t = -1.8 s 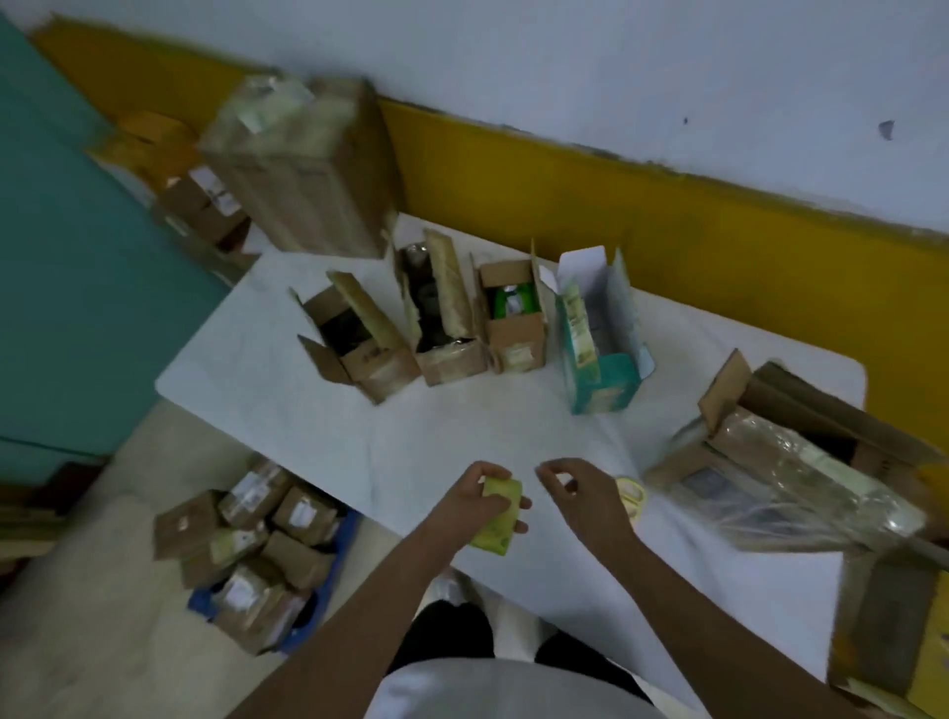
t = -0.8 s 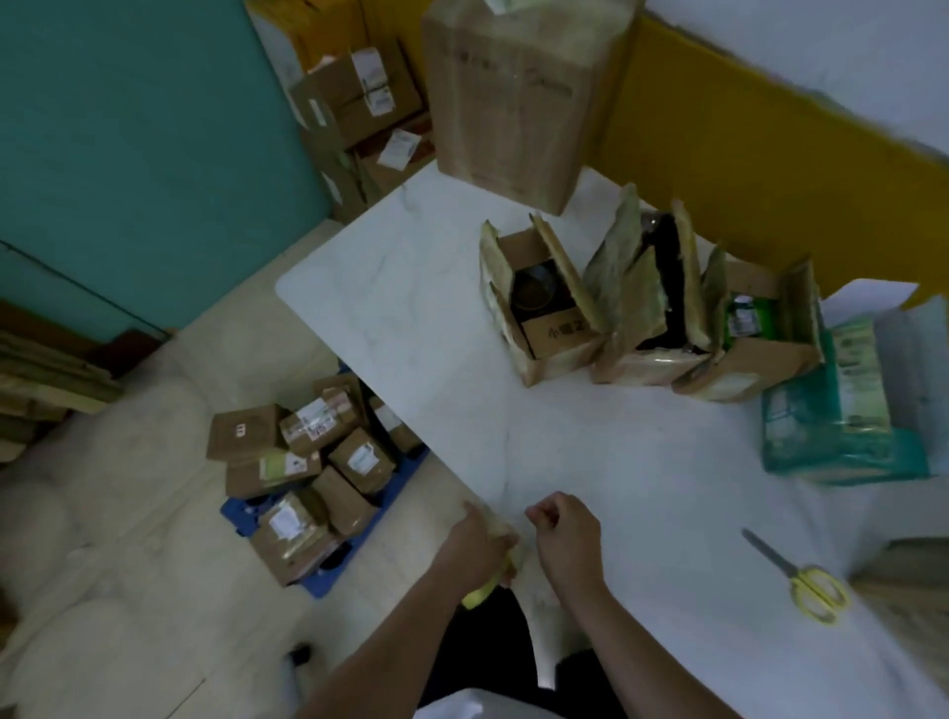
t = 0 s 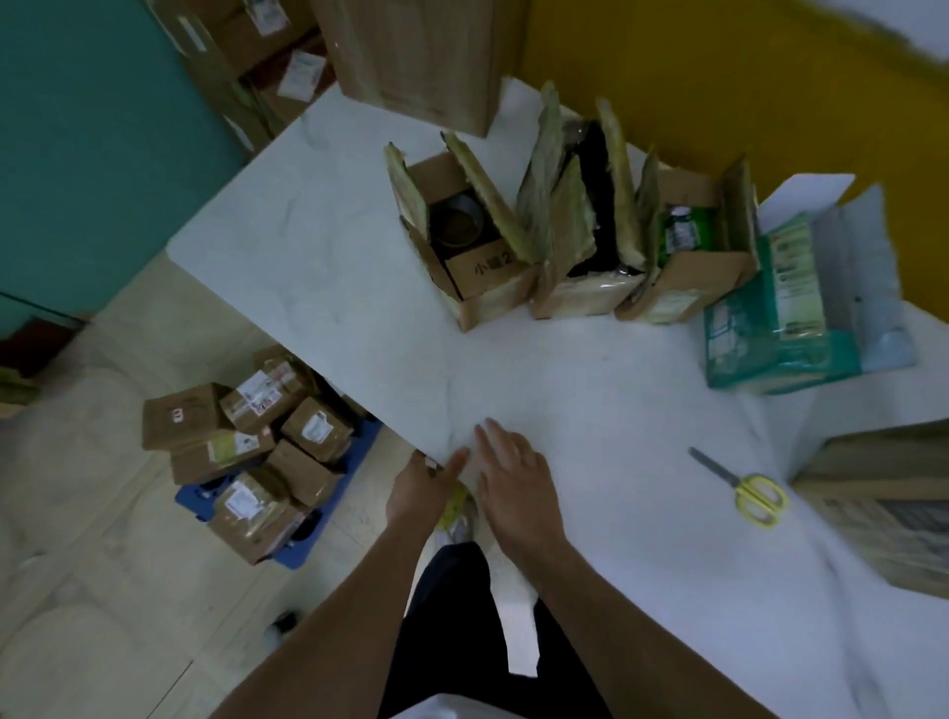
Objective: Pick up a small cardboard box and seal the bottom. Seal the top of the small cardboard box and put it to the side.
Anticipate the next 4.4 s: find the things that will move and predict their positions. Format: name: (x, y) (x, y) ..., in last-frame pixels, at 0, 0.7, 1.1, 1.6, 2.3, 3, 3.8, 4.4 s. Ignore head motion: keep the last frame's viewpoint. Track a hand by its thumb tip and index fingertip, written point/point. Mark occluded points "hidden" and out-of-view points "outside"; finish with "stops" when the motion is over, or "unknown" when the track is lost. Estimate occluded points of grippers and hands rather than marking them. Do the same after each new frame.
yellow-green tape roll: (452, 504) (541, 558) hidden hidden hidden hidden hidden hidden
small brown printed cardboard box: (885, 504) (885, 504) (821, 443) (811, 434) (818, 438) (849, 446) (876, 472) (867, 475)
left hand: (471, 446)/(443, 456) (882, 465)/(907, 428) outside outside outside outside outside outside
right hand: (481, 474)/(482, 434) outside outside outside outside outside outside outside

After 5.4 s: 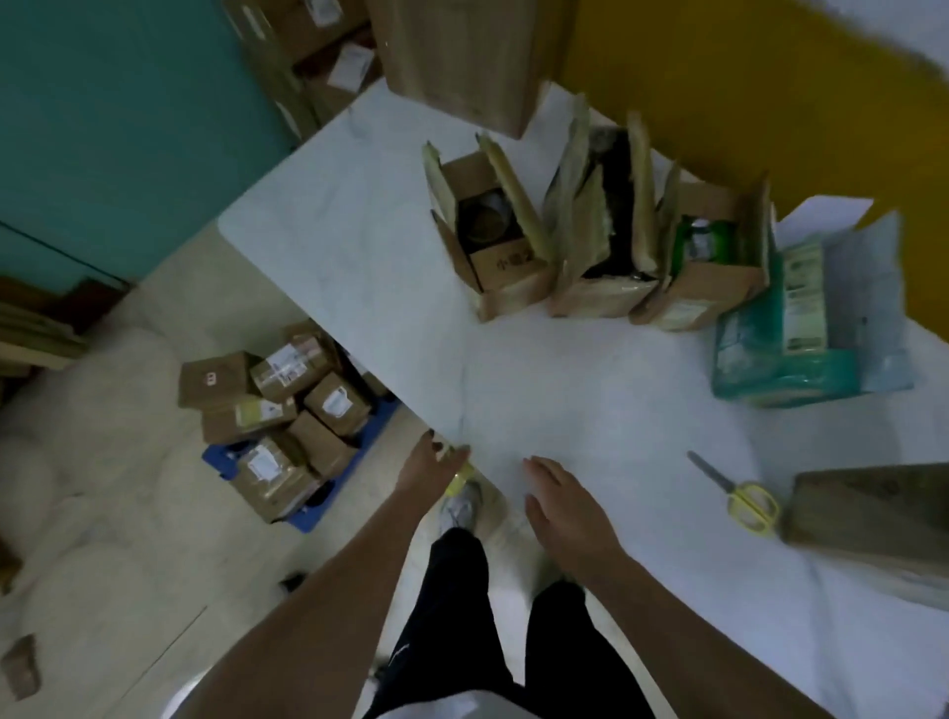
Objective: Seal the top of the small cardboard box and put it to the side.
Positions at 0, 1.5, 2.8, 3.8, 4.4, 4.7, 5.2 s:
yellow-green tape roll: (457, 474) outside outside outside outside outside outside
small brown printed cardboard box: (878, 526) (878, 526) (878, 526) (878, 526) outside outside outside
left hand: (469, 447)/(441, 436) outside outside outside outside outside outside
right hand: (528, 490)/(527, 454) outside outside outside outside outside outside

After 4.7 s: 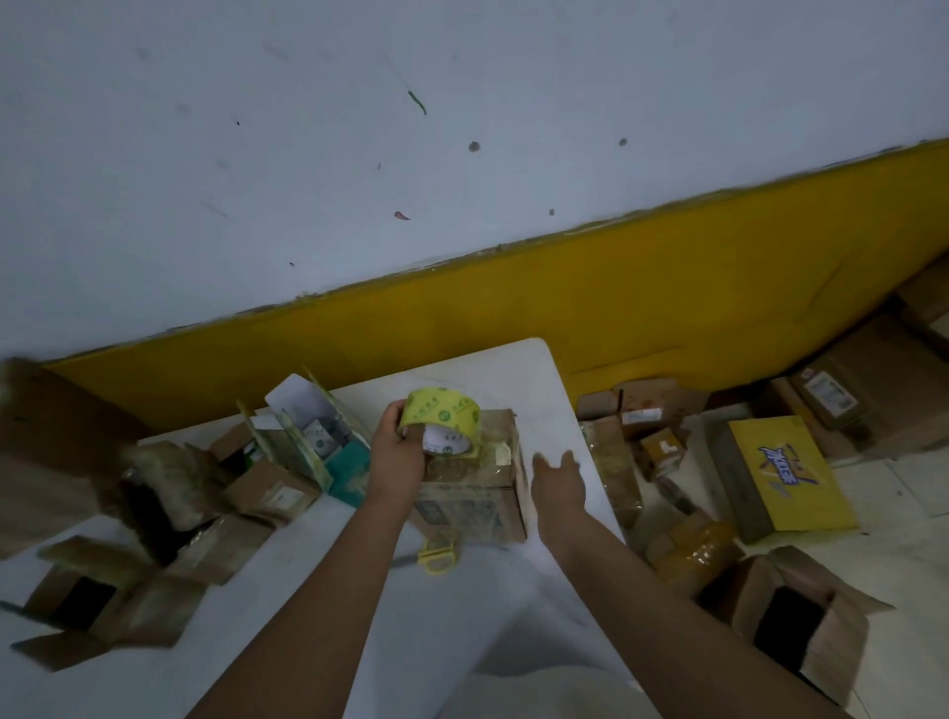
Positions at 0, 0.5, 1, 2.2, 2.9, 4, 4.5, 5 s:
yellow-green tape roll: (440, 422) (442, 420) (317, 454) (410, 490) (416, 481) (405, 517) (380, 524) (379, 528)
small brown printed cardboard box: (472, 480) (466, 487) (455, 478) (488, 433) (489, 420) (529, 435) (540, 437) (540, 437)
yellow-handled scissors: (426, 557) (426, 557) (426, 557) (426, 557) (437, 550) (439, 377) (423, 524) (461, 525)
left hand: (412, 419)/(421, 401) (419, 427)/(428, 407) (321, 459)/(336, 420) (428, 477)/(417, 480) (435, 470)/(433, 457) (442, 498)/(446, 487) (425, 501)/(430, 500) (424, 500)/(433, 488)
right hand: (555, 460)/(573, 448) (504, 399)/(508, 419) (504, 402)/(508, 420) (445, 448)/(444, 401) (441, 556)/(448, 546) (431, 386)/(431, 396) (385, 526)/(430, 541) (431, 516)/(471, 538)

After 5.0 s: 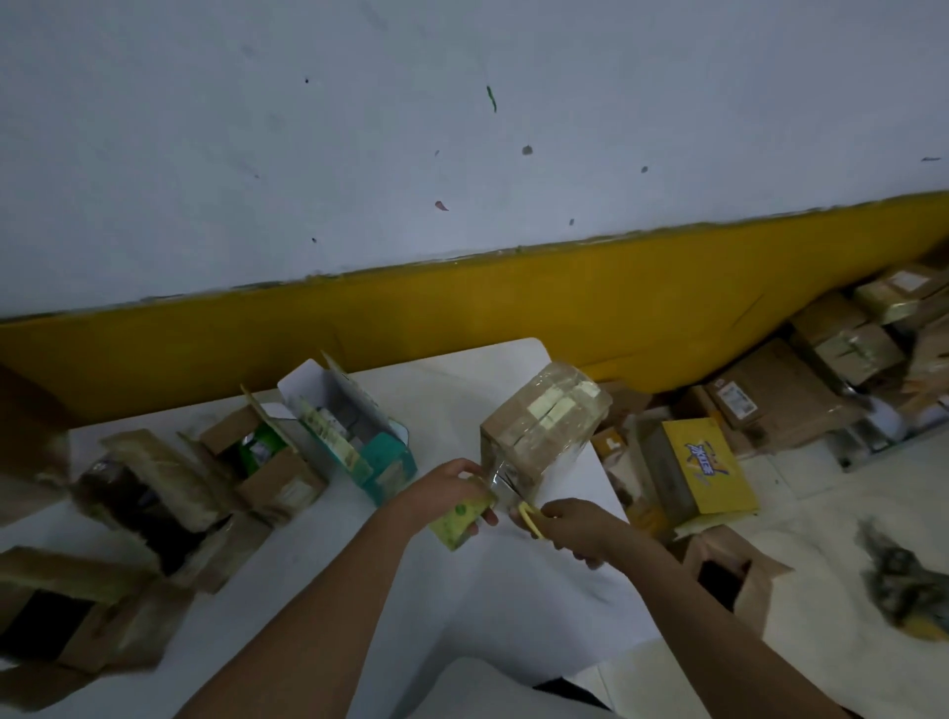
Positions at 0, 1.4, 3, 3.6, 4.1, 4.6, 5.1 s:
yellow-green tape roll: (463, 516) (358, 648) outside outside hidden hidden hidden
small brown printed cardboard box: (543, 430) (543, 430) (543, 430) (543, 430) (534, 435) (527, 439) (534, 448)
yellow-handled scissors: (523, 511) (461, 562) (472, 558) stops
left hand: (492, 489)/(492, 477) (369, 602)/(373, 600) outside (245, 689)/outside unknown
right hand: (513, 503)/(533, 523) (447, 551)/(460, 547) outside/(221, 706) (329, 636)/(328, 610) unknown

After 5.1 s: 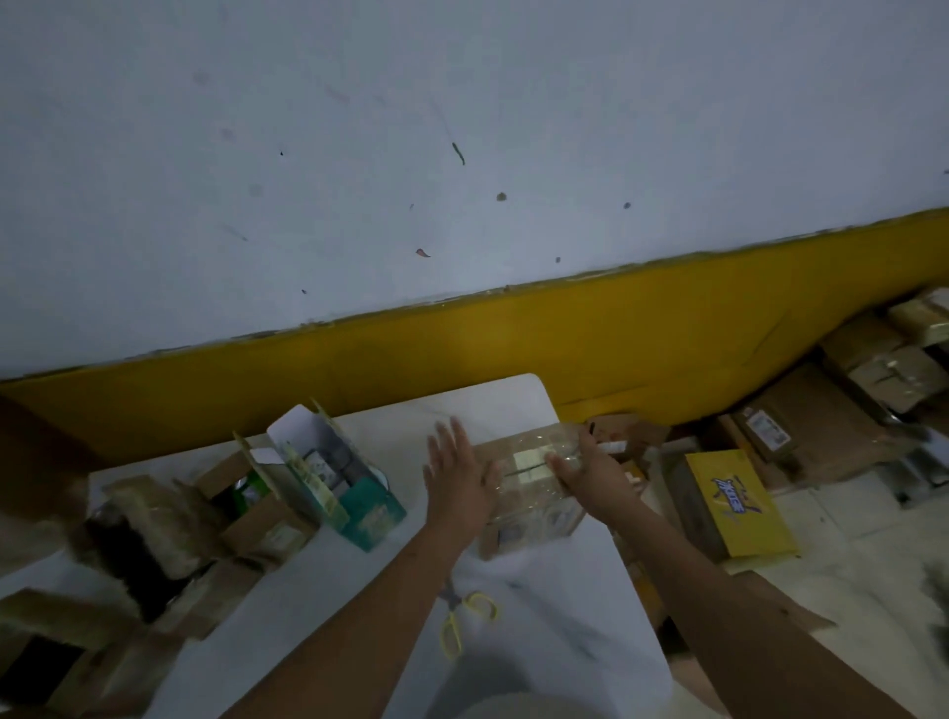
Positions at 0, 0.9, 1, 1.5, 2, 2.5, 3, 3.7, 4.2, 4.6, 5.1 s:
yellow-green tape roll: hidden hidden hidden hidden hidden hidden outside outside (213, 652) (390, 467) (393, 431)
small brown printed cardboard box: (529, 489) (523, 509) (522, 510) (528, 511) (492, 500) (459, 490) stops
left hand: (501, 453)/(451, 416) (529, 525)/(498, 460) (520, 516)/(497, 463) (517, 518)/(506, 467) (467, 493)/(462, 497) (284, 612)/(306, 603) outside outside (290, 563)/(297, 572) (420, 493)/(432, 421) (363, 438)/(405, 417)
right hand: (541, 448)/(565, 441) (537, 553)/(533, 442) (520, 536)/(539, 435) (528, 523)/(549, 443) (494, 491)/(506, 481) (343, 546)/(343, 497) outside outside (308, 537)/(313, 527) (488, 445)/(495, 436) (502, 457)/(518, 454)

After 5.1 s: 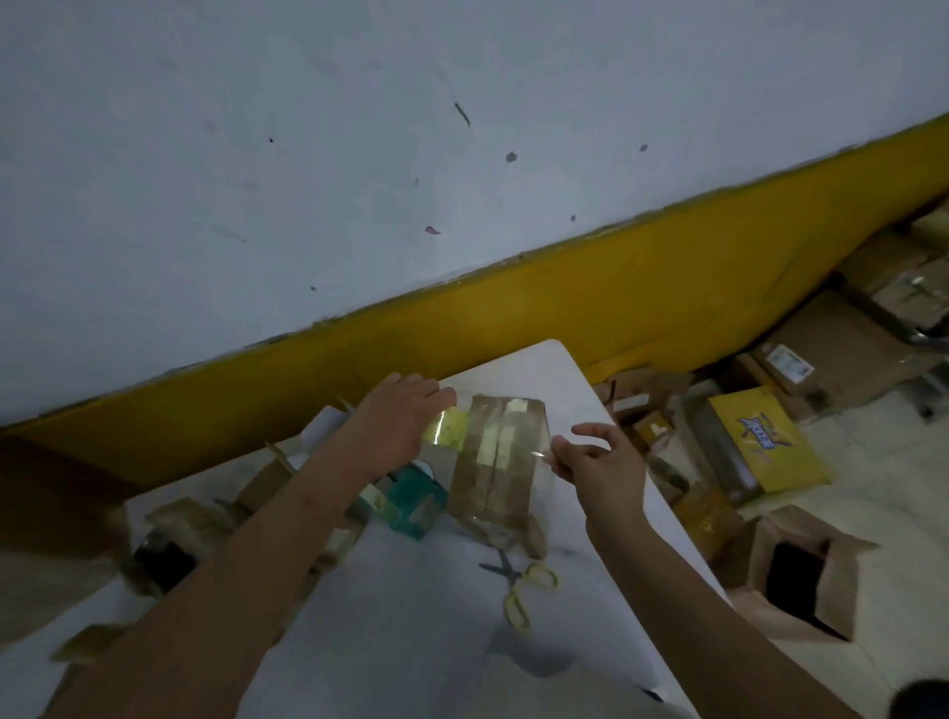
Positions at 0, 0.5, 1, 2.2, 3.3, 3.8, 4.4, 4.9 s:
yellow-green tape roll: (446, 428) (453, 442) (479, 441) (587, 457) (489, 442) (474, 446) (444, 444) (430, 436)
small brown printed cardboard box: (501, 471) (501, 471) (529, 468) (607, 481) (587, 439) (579, 442) (573, 441) (556, 429)
left hand: (408, 436)/(448, 409) (418, 434)/(458, 407) (458, 438)/(479, 414) (569, 466)/(580, 430) (458, 465)/(478, 410) (429, 452)/(456, 392) (420, 458)/(429, 407) (417, 442)/(432, 395)
right hand: (558, 438)/(573, 432) (550, 453)/(562, 449) (567, 429)/(592, 407) (606, 447)/(670, 407) (630, 405)/(663, 366) (628, 404)/(664, 363) (631, 402)/(666, 356) (634, 393)/(636, 360)

